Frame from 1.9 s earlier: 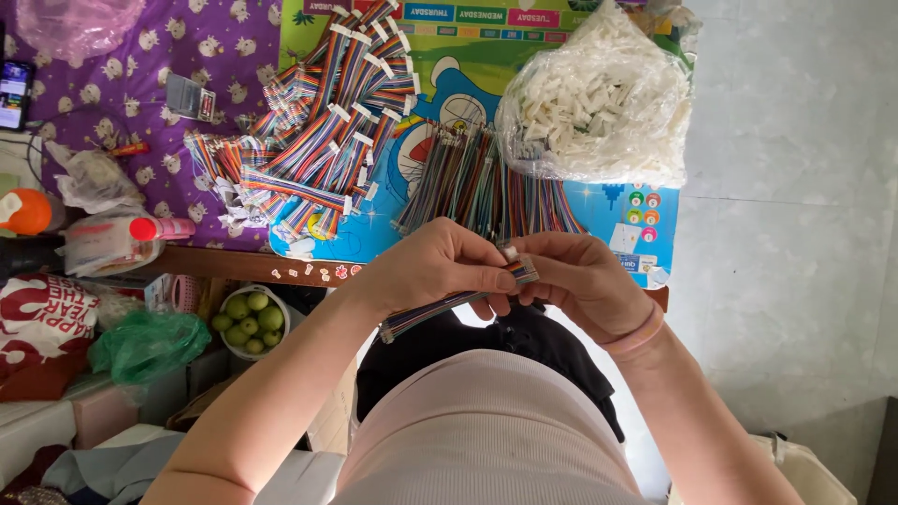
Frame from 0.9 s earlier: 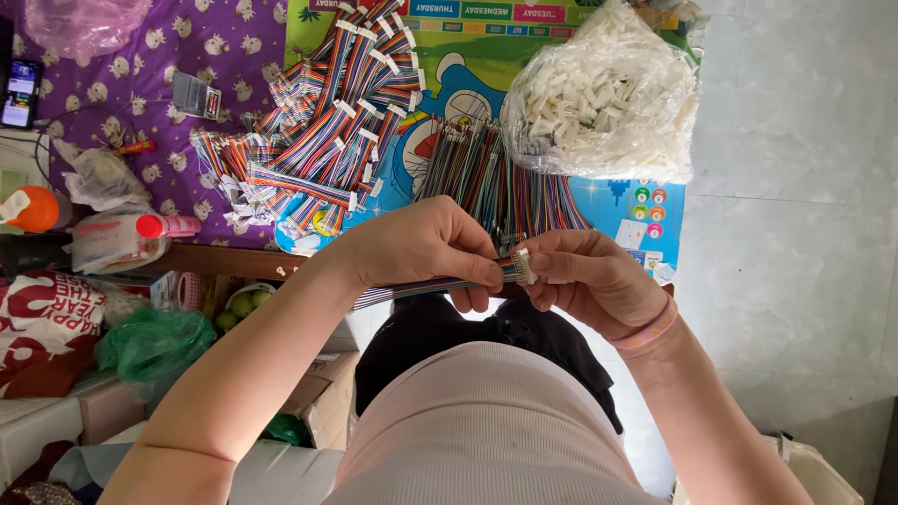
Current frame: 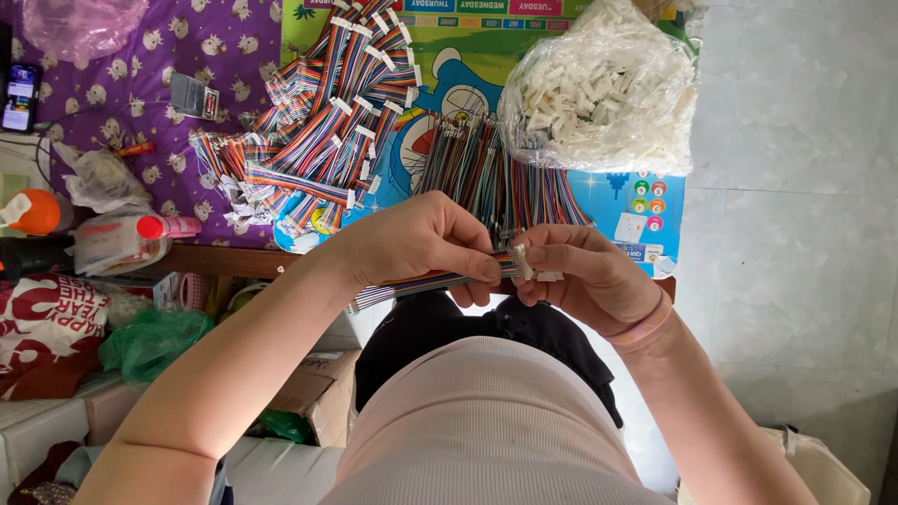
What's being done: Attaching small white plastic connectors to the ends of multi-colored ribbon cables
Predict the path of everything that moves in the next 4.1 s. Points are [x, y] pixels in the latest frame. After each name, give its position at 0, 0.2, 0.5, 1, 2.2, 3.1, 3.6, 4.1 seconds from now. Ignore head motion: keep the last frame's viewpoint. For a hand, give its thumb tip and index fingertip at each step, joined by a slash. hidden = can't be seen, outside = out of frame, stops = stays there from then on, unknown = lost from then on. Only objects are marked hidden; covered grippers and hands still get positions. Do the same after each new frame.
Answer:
multi-colored ribbon cable: [432, 282] [433, 287] [432, 290] [435, 282] [441, 295] [494, 268] [480, 250] [468, 256]
small white plastic connector: [522, 261] [522, 266] [522, 267] [522, 260] [524, 273] [507, 261] [510, 249] [484, 247]
left hand: [502, 277]/[501, 281] [504, 285]/[501, 290] [503, 288]/[500, 296] [502, 278]/[504, 286] [504, 279]/[504, 293] [493, 261]/[480, 290] [487, 255]/[464, 271] [481, 257]/[468, 270]
right hand: [528, 257]/[514, 258] [533, 262]/[517, 260] [533, 261]/[519, 257] [533, 260]/[521, 252] [529, 277]/[523, 262] [509, 266]/[507, 258] [509, 256]/[509, 249] [490, 254]/[491, 248]

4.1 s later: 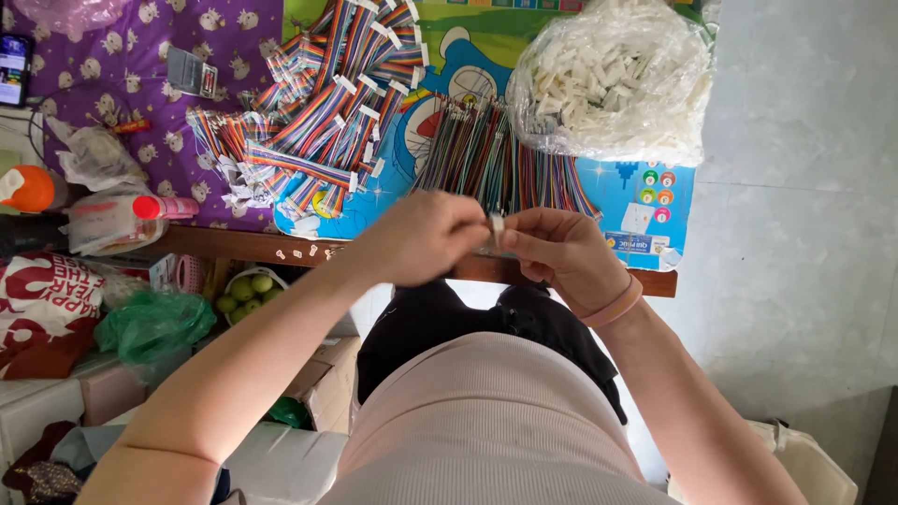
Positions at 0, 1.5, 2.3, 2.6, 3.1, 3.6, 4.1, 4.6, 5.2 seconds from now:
multi-colored ribbon cable: [480, 238] [325, 137] stops
multi-colored ribbon cable: hidden [467, 164] [461, 196] [482, 259] [475, 262] [457, 254] [446, 272] [451, 274] [430, 274]
small white plastic connector: [497, 229] [374, 119] stops
small white plastic connector: hidden hidden hidden hidden hidden hidden [521, 223] [530, 245] [524, 251]
left hand: [489, 242]/[475, 255] [489, 200]/[460, 216] [432, 118]/[452, 109] [516, 217]/[509, 229] [520, 219]/[519, 228] [505, 211]/[508, 216] [509, 253]/[509, 255] [521, 262]/[523, 265] [506, 272]/[501, 277]
right hand: [498, 239]/[498, 233] [498, 215]/[465, 242] [472, 268]/[502, 327] [534, 179]/[513, 194] [520, 188]/[508, 197] [540, 174]/[519, 167] [520, 229]/[505, 213] [526, 257]/[516, 225] [536, 261]/[520, 243]

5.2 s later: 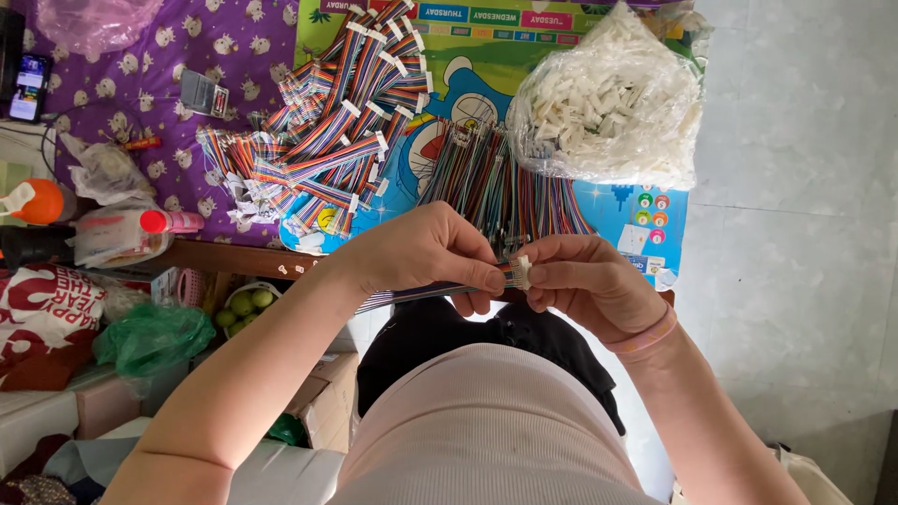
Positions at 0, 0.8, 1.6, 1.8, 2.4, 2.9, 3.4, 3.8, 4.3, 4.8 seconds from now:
multi-colored ribbon cable: [432, 290] [437, 293] [438, 295] [437, 297] [429, 294] [480, 283] [499, 274] [496, 266] [492, 269] [498, 275]
small white plastic connector: [523, 269] [529, 274] [520, 271] [512, 281] [506, 283] [515, 276] stops
left hand: [507, 289]/[501, 294] [512, 292]/[511, 298] [507, 286]/[505, 295] [502, 294]/[502, 301] [492, 291]/[490, 305] [502, 263]/[496, 281] [512, 258]/[490, 279] [501, 261]/[481, 283] [498, 252]/[494, 275] [503, 258]/[482, 271]
right hand: [535, 279]/[520, 262] [543, 284]/[530, 266] [527, 280]/[520, 267] [514, 292]/[510, 280] [507, 289]/[507, 283] [514, 284]/[514, 276] [513, 280]/[510, 271] [514, 275]/[514, 268] [514, 274]/[513, 266] [516, 284]/[512, 271]

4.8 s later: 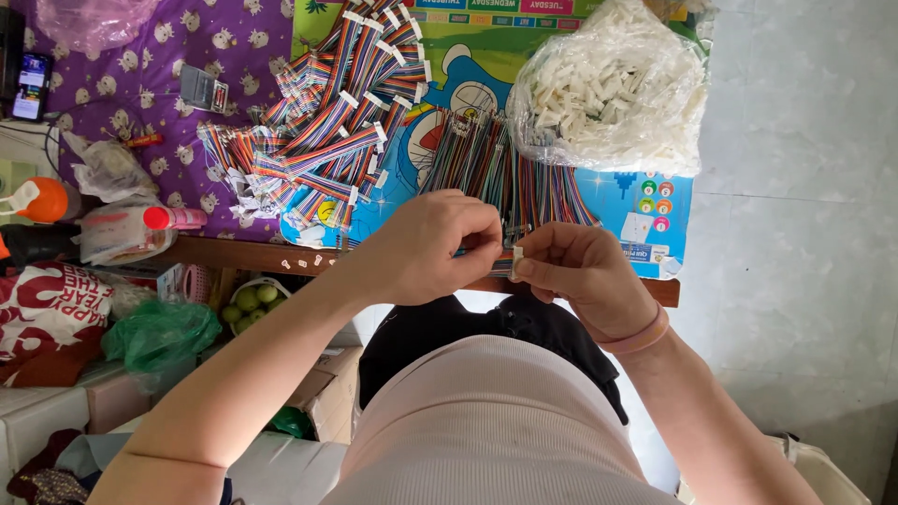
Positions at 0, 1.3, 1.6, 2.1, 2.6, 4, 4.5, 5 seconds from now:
multi-colored ribbon cable: [497, 262] [496, 257] [487, 256] [486, 262] hidden [340, 154] stops
multi-colored ribbon cable: hidden hidden hidden hidden hidden [494, 178] [497, 175] [509, 273]
small white plastic connector: [516, 260] [516, 256] [514, 255] [503, 263] hidden [379, 141] stops
left hand: [501, 244]/[480, 259] [496, 254]/[486, 273] [502, 263]/[487, 275] [490, 265]/[484, 273] [401, 170]/[392, 160] [505, 213]/[521, 203] [526, 200]/[538, 198] [554, 231]/[547, 241]
right hand: [515, 271]/[511, 259] [519, 262]/[519, 252] [516, 259]/[515, 252] [506, 262]/[506, 255] [555, 212]/[545, 207] [503, 255]/[498, 269] [520, 260]/[521, 292] [554, 198]/[536, 197]

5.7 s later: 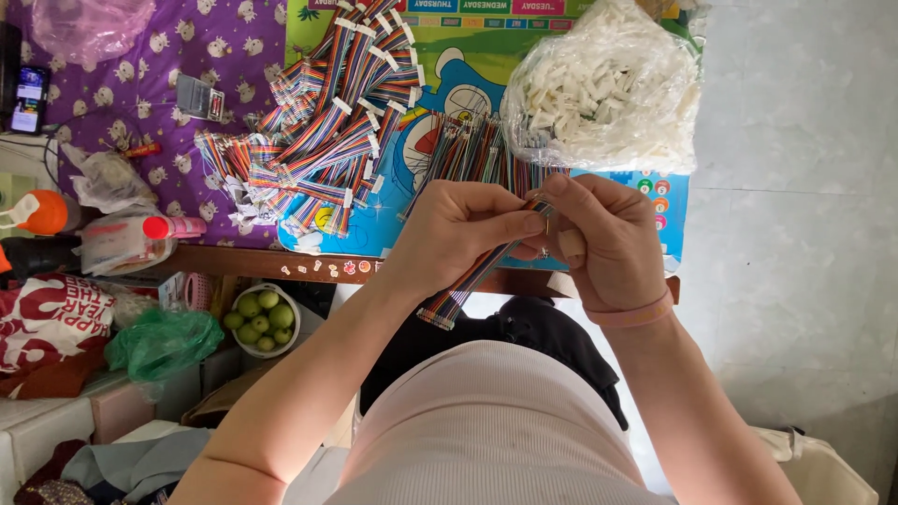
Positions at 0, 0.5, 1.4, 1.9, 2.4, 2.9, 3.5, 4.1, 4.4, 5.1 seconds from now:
multi-colored ribbon cable: [484, 264] [483, 249] [459, 272] [446, 274] [451, 272] [448, 267] [450, 267] [449, 265] [465, 270] [503, 249]
small white plastic connector: hidden hidden [534, 242] [531, 250] [531, 255] [529, 254] [532, 258] [522, 259] [522, 254] [526, 243]
left hand: [540, 222]/[543, 224] [525, 206]/[536, 209] [522, 263]/[525, 258] [513, 275]/[510, 275] [514, 273]/[512, 277] [509, 267]/[512, 273] [509, 273]/[517, 275] [503, 271]/[510, 269] [510, 259]/[514, 273] [504, 245]/[499, 273]
right hand: [553, 179]/[542, 209] [561, 174]/[527, 168] [542, 236]/[533, 233] [540, 252]/[527, 238] [548, 260]/[530, 243] [543, 260]/[528, 249] [547, 262]/[534, 252] [526, 267]/[524, 256] [526, 262]/[523, 254] [528, 252]/[526, 247]

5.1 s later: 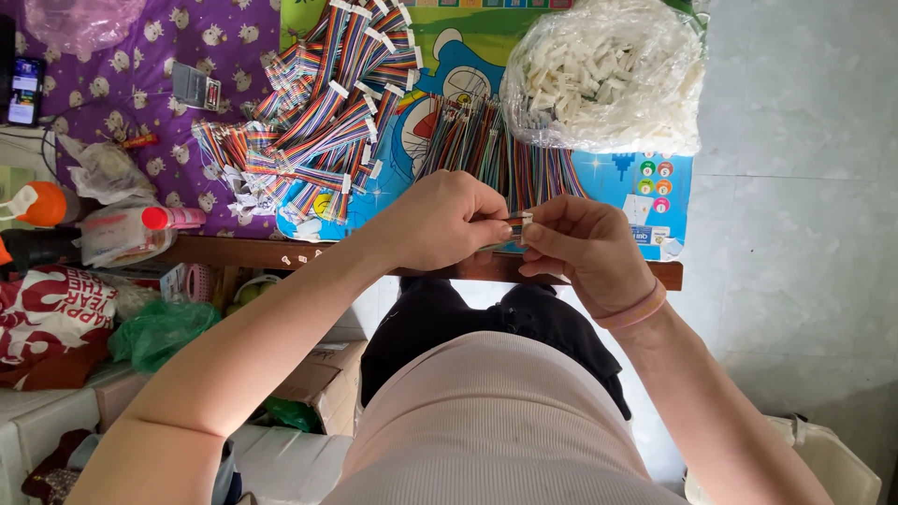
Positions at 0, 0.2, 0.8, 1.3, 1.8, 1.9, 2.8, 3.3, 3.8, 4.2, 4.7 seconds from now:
multi-colored ribbon cable: [502, 229] [505, 224] [497, 219] [493, 226] [442, 271] [440, 273] [477, 216] hidden hidden hidden hidden
multi-colored ribbon cable: hidden hidden hidden hidden hidden hidden hidden hidden hidden [474, 97] [516, 99]
small white plastic connector: [526, 223] [530, 219] [525, 217] [518, 223] [526, 233] [522, 235] [500, 206] hidden hidden hidden hidden
handful of white plastic connectors: hidden hidden hidden hidden hidden hidden hidden [574, 70] [618, 61] [595, 101] [537, 219]
left hand: [503, 224]/[498, 253] [504, 223]/[498, 251] [502, 230]/[483, 246] [503, 236]/[491, 247] [499, 235]/[486, 251] [499, 235]/[486, 251] [476, 203]/[480, 217] [445, 162]/[445, 142] [506, 218]/[524, 199] [420, 112]/[430, 108] [486, 162]/[479, 144]
right hand: [528, 233]/[526, 228] [531, 226]/[530, 224] [528, 223]/[527, 219] [521, 230]/[519, 228] [530, 237]/[526, 231] [525, 242]/[522, 236] [515, 216]/[510, 208] [536, 96]/[546, 76] [615, 32]/[609, 25] [589, 73]/[583, 61] [508, 188]/[500, 178]

